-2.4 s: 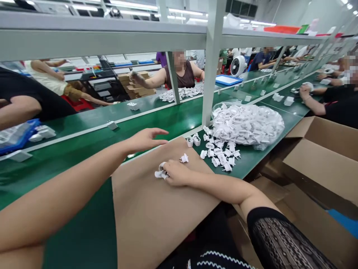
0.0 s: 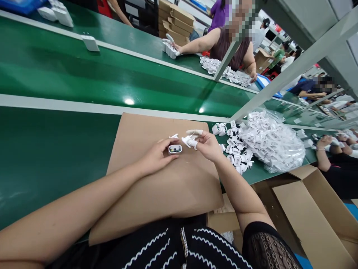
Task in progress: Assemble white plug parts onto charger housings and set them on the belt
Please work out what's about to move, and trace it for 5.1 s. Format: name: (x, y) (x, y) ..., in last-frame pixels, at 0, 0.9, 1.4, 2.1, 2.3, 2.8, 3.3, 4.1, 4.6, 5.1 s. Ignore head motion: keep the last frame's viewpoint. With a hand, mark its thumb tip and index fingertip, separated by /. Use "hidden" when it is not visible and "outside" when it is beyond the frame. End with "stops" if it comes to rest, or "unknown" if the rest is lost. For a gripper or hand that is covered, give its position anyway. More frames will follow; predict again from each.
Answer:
white charger housing: (175, 149) (167, 151) (164, 152) (166, 151) (168, 150) (160, 123) (136, 110) (97, 91) stops
white charger housing: hidden hidden hidden hidden hidden hidden hidden (188, 137) (179, 157) (174, 159)
white two-pin plug part: (187, 140) (167, 152) (167, 150) (169, 149) (171, 149) (162, 116) (135, 103) (92, 83) stops
white two-pin plug part: hidden hidden hidden hidden hidden (197, 146) (201, 144) (207, 144) (199, 148) (178, 157)
left hand: (178, 155)/(179, 142) (177, 156)/(179, 147) (178, 154)/(179, 149) (177, 154)/(178, 150) (178, 154)/(178, 151) (165, 130)/(162, 123) (162, 95)/(146, 83) (194, 140)/(184, 135) (182, 161)/(180, 154) (182, 161)/(181, 157)
right hand: (186, 143)/(187, 135) (180, 150)/(183, 145) (184, 148)/(176, 144) (182, 149)/(174, 147) (184, 150)/(181, 153) (191, 150)/(197, 140) (196, 146)/(192, 137) (201, 139)/(200, 135) (194, 144)/(195, 139) (188, 155)/(180, 156)

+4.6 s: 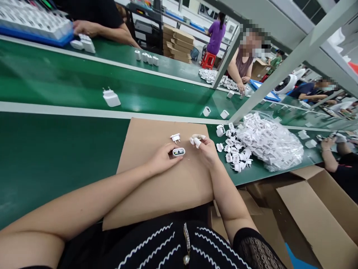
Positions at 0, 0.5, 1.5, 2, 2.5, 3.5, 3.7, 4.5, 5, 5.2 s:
white charger housing: (178, 152) (174, 152) (174, 151) (174, 152) (169, 164) (123, 97) stops
white charger housing: (206, 111) (206, 111) (206, 111) (206, 111) (206, 111) (161, 104) (156, 103) (169, 146) stops
white two-pin plug part: (195, 141) (177, 150) (177, 148) (174, 149) (172, 158) (121, 91) stops
white two-pin plug part: (175, 137) (175, 137) (175, 137) (175, 137) (175, 137) (179, 136) (182, 134) (181, 138) (172, 142) (174, 141)
left hand: (182, 157)/(180, 152) (182, 156)/(181, 154) (182, 156)/(181, 154) (181, 156)/(178, 155) (167, 171)/(168, 166) (164, 105)/(160, 96) (164, 108)/(161, 99) (175, 152)/(169, 142) (173, 150)/(172, 145) (171, 150)/(174, 143)
right hand: (192, 141)/(194, 137) (187, 151)/(180, 153) (188, 151)/(181, 151) (186, 153)/(179, 155) (174, 144)/(176, 133) (177, 135)/(179, 131) (180, 133)/(182, 130) (179, 137)/(180, 128) (171, 142)/(170, 139) (172, 139)/(173, 136)

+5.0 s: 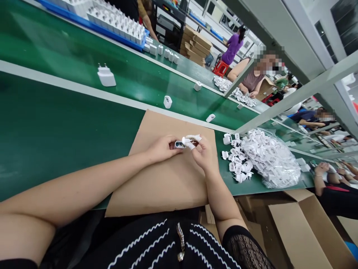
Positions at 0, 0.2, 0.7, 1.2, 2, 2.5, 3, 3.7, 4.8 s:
white charger housing: (180, 144) (179, 145) (178, 146) (178, 142) (171, 140) (172, 140) (182, 114) (176, 99) (176, 99)
white charger housing: (168, 102) (168, 102) (168, 102) (168, 102) (168, 102) (168, 102) (168, 102) (72, 60) (216, 140)
white charger housing: (210, 117) (210, 117) (210, 117) (210, 117) (210, 117) (210, 117) (210, 117) (210, 117) (208, 139)
white two-pin plug part: (187, 142) (189, 141) (185, 142) (188, 142) (176, 138) (175, 138) (183, 111) (178, 95) (178, 95)
left hand: (184, 150)/(182, 145) (182, 149)/(185, 143) (179, 155)/(185, 142) (179, 150)/(182, 141) (181, 147)/(178, 146) (181, 147)/(179, 146) (183, 120)/(183, 117) (100, 69)/(80, 55) (205, 148)/(210, 139)
right hand: (187, 142)/(185, 139) (189, 140)/(188, 137) (189, 142)/(187, 140) (189, 143)/(189, 138) (187, 143)/(180, 144) (186, 142)/(179, 143) (189, 134)/(193, 127) (185, 137)/(186, 131) (210, 136)/(213, 133)

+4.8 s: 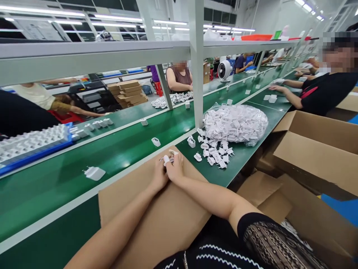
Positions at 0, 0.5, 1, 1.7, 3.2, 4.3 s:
white charger housing: (166, 160) (164, 164) (159, 172) stops
white charger housing: (171, 159) (169, 166) (167, 172) (167, 169) stops
white charger housing: (156, 142) (147, 143) (138, 178) (131, 204) (105, 223) (113, 218)
white two-pin plug part: hidden hidden hidden (183, 167) (88, 229) (115, 213)
left hand: (173, 169)/(172, 157) (152, 146)/(144, 140) (151, 175)/(141, 174) (157, 195)/(149, 181) (155, 198)/(154, 196) (156, 198)/(155, 198)
right hand: (167, 157)/(169, 151) (161, 172)/(160, 161) (157, 169)/(158, 151) (199, 157)/(197, 150) (156, 188)/(146, 191) (154, 193)/(145, 187)

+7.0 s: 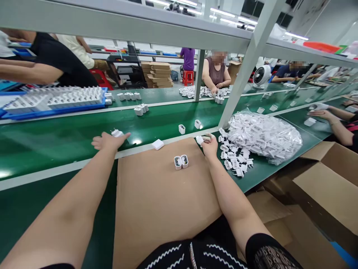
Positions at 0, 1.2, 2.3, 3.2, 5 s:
white charger housing: (158, 144) (119, 183) (110, 187) (125, 183) (150, 145)
white charger housing: (198, 125) (198, 125) (198, 125) (198, 125) (153, 161)
white two-pin plug part: (200, 140) (101, 188) (108, 185) (121, 179) (149, 142)
right hand: (199, 139)/(205, 136) (157, 171)/(159, 166) (164, 168)/(153, 171) unknown

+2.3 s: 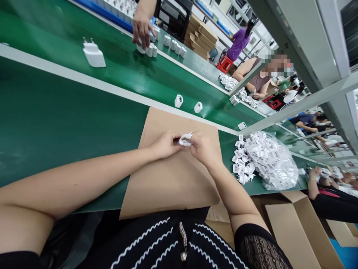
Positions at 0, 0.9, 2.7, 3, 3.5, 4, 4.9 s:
white charger housing: (183, 141) (192, 142) (246, 129) stops
white charger housing: (178, 101) (178, 101) hidden (191, 137) (185, 135) stops
white charger housing: (198, 108) (198, 108) (193, 135) (195, 142) (191, 140) stops
white charger housing: (242, 126) (242, 126) (242, 126) (242, 126) (219, 119) (240, 175) (203, 163)
white two-pin plug part: (186, 140) (204, 142) (255, 127) stops
white two-pin plug part: hidden hidden hidden hidden hidden (237, 159) (206, 160)
left hand: (187, 146)/(184, 145) (187, 142)/(186, 134) (196, 138)/(189, 136) (200, 147)/(199, 131) (215, 121)/(214, 114) (214, 167)/(208, 159) (204, 168)/(205, 163)

